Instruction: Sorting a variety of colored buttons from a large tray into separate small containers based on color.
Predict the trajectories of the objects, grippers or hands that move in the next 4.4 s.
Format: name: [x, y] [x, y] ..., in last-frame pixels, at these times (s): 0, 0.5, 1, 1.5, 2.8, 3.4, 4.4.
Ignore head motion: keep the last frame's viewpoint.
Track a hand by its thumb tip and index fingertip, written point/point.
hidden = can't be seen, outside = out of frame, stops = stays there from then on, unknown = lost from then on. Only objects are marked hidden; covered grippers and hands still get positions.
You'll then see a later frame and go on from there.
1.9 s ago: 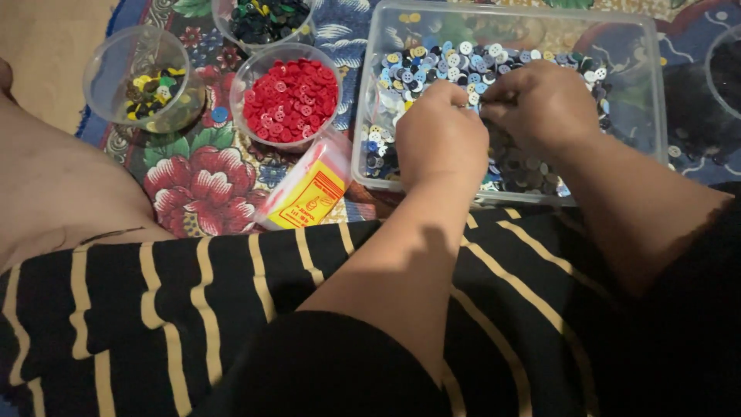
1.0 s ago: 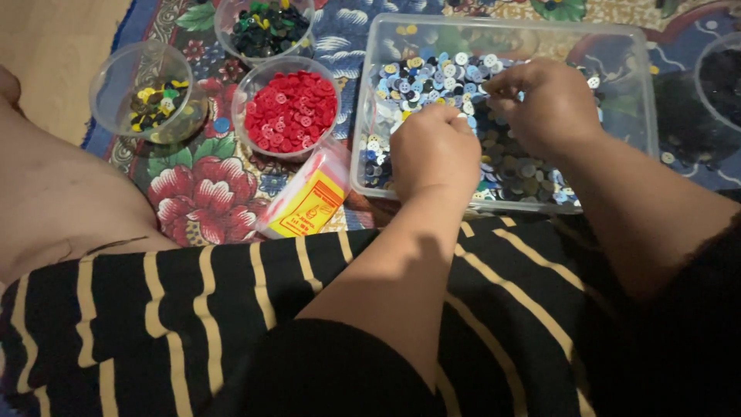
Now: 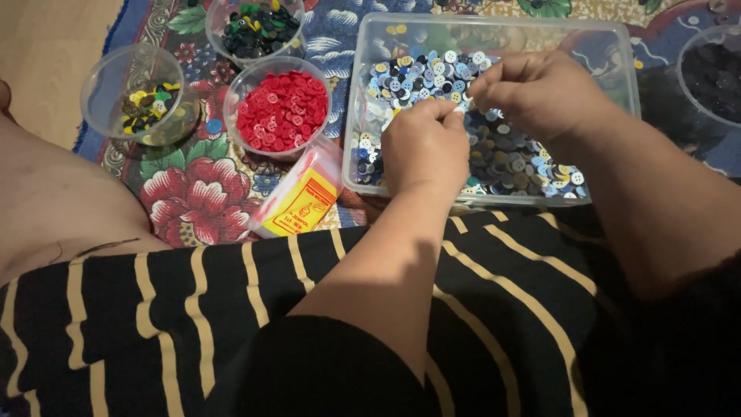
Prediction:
small clear zip bag of white buttons: [370, 115] [370, 115] [370, 115] [370, 115] [389, 101] [374, 117] [397, 115]
left hand: [451, 120]/[455, 117] [455, 115]/[456, 114] [447, 117]/[455, 123] [444, 114]/[453, 119] [386, 108]/[380, 106] [339, 107]/[341, 111] [388, 119]/[368, 131]
right hand: [483, 102]/[472, 95] [470, 101]/[464, 103] [500, 57]/[513, 45] [480, 93]/[490, 89] [420, 138]/[417, 82] [376, 149]/[363, 103] [402, 147]/[402, 95]

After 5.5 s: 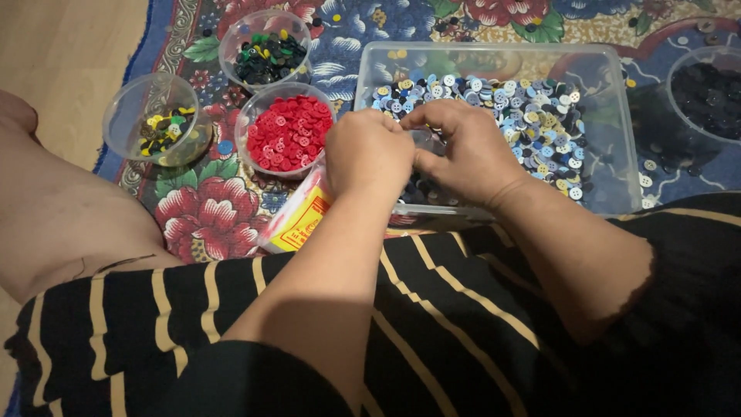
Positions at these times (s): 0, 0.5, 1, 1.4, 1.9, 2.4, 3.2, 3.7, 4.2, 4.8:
small clear zip bag of white buttons: [423, 138] [426, 139] [407, 123] [366, 119] [366, 131] stops
white button: hidden hidden hidden hidden hidden [466, 128] [460, 129] [435, 126] hidden hidden
left hand: [397, 140]/[402, 140] [399, 134]/[404, 133] [379, 111]/[386, 122] [342, 114]/[344, 107] [463, 154]/[467, 158] [451, 142]/[454, 149] [452, 137]/[454, 144] [421, 128]/[428, 141] [353, 120]/[357, 127] [364, 108]/[370, 121]
right hand: [411, 157]/[407, 125] [407, 145]/[418, 139] [417, 153]/[416, 116] [536, 87]/[533, 73] [492, 128]/[498, 125] [483, 116]/[474, 113] [472, 126]/[465, 128] [459, 125]/[446, 127] [469, 122]/[462, 113] [474, 136]/[475, 129]

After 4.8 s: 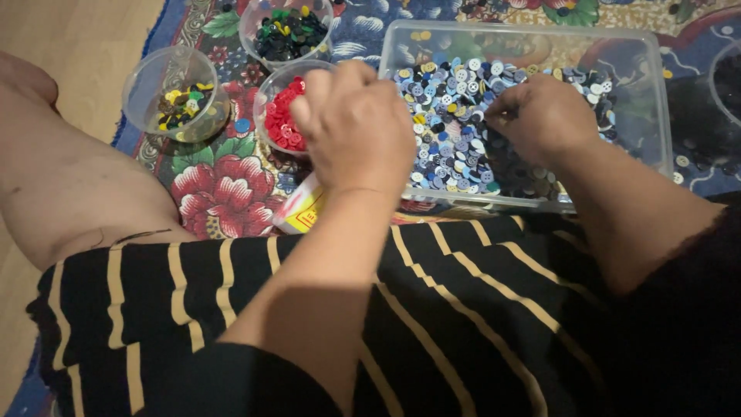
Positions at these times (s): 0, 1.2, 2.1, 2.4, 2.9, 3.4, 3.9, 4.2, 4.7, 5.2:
left hand: [386, 88]/[391, 102] [374, 112]/[367, 131] [445, 120]/[440, 127] [377, 106]/[380, 126] [374, 106]/[375, 126] [452, 142]/[445, 139] [362, 101]/[364, 117] [371, 98]/[363, 115] [425, 105]/[424, 111] [481, 173]/[471, 159]
right hand: [496, 123]/[496, 116] [495, 124]/[489, 121] [467, 117]/[466, 121] [498, 122]/[491, 120] [482, 144]/[478, 136] [469, 137]/[466, 140] [474, 114]/[471, 113] [477, 116]/[472, 112] [502, 126]/[501, 117] [509, 143]/[516, 121]

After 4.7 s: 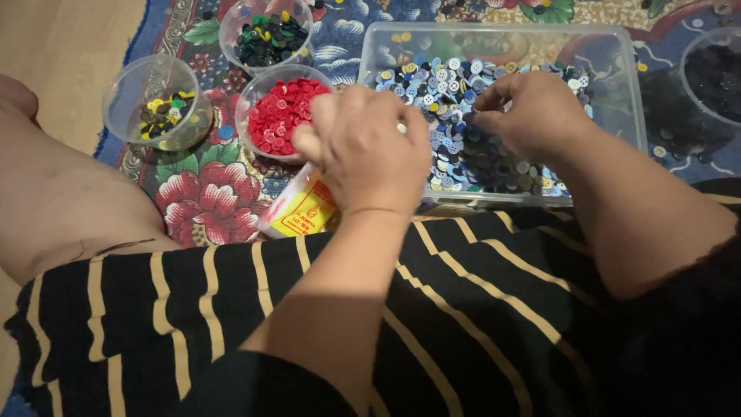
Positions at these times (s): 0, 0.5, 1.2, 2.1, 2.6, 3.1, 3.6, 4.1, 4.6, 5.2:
left hand: [404, 106]/[404, 111] [464, 172]/[455, 158] [470, 164]/[469, 165] [488, 158]/[489, 153] [474, 153]/[480, 160] [472, 152]/[478, 155] [470, 157]/[479, 154] [465, 153]/[476, 151] [465, 157]/[471, 157] [467, 157]/[473, 157]
right hand: [484, 124]/[483, 116] [492, 141]/[499, 119] [503, 105]/[502, 85] [512, 157]/[509, 155] [528, 118]/[531, 103] [508, 141]/[498, 127] [487, 165]/[486, 168] [487, 147]/[489, 152] [479, 103]/[473, 56] [485, 116]/[474, 87]

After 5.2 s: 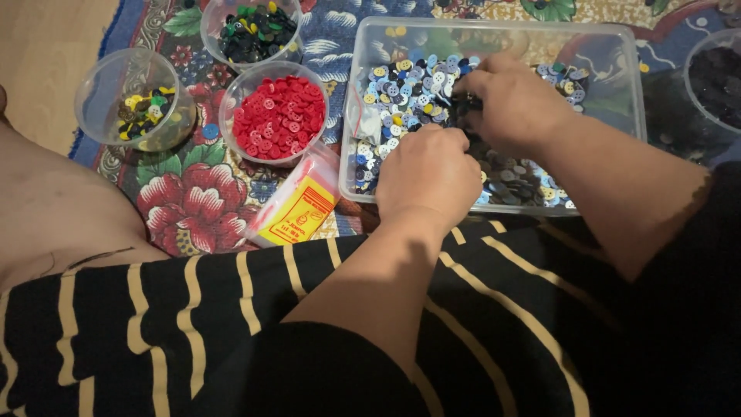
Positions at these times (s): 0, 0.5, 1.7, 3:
left hand: [457, 161]/[463, 161] [456, 163]/[462, 154] [456, 167]/[472, 159] [456, 154]/[456, 141]
right hand: [475, 119]/[463, 89] [488, 156]/[476, 154] [534, 97]/[524, 85] [463, 148]/[473, 151]

